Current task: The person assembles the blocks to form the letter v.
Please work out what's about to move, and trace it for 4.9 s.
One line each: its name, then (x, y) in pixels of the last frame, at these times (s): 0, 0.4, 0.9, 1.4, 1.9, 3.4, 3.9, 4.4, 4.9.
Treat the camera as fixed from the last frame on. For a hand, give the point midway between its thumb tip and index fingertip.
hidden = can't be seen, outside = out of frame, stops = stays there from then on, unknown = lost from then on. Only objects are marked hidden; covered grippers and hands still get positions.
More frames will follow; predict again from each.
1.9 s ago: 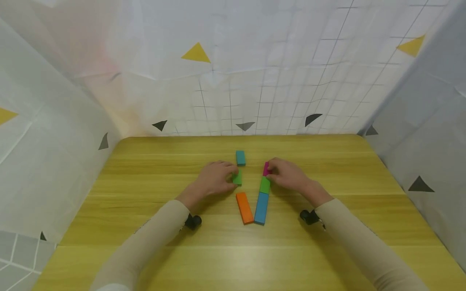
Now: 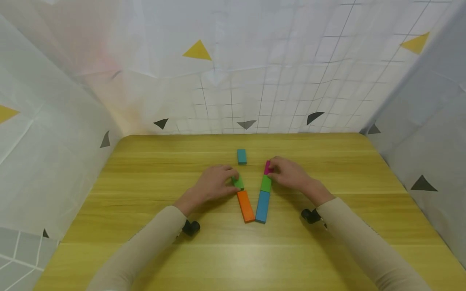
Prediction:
left hand: (243, 186) (244, 186) (244, 186) (244, 186) (245, 186) (239, 171) (239, 166) (243, 162) (247, 159)

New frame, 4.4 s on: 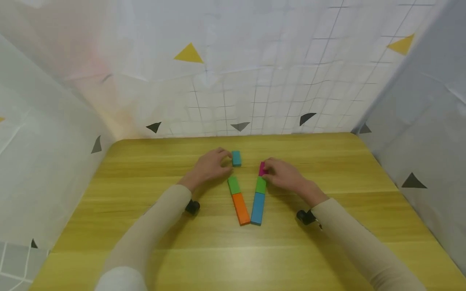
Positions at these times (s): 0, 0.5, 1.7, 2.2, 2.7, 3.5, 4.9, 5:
teal rectangular block: (237, 158) (237, 159) (236, 160) (235, 161) (232, 161) (228, 166) stops

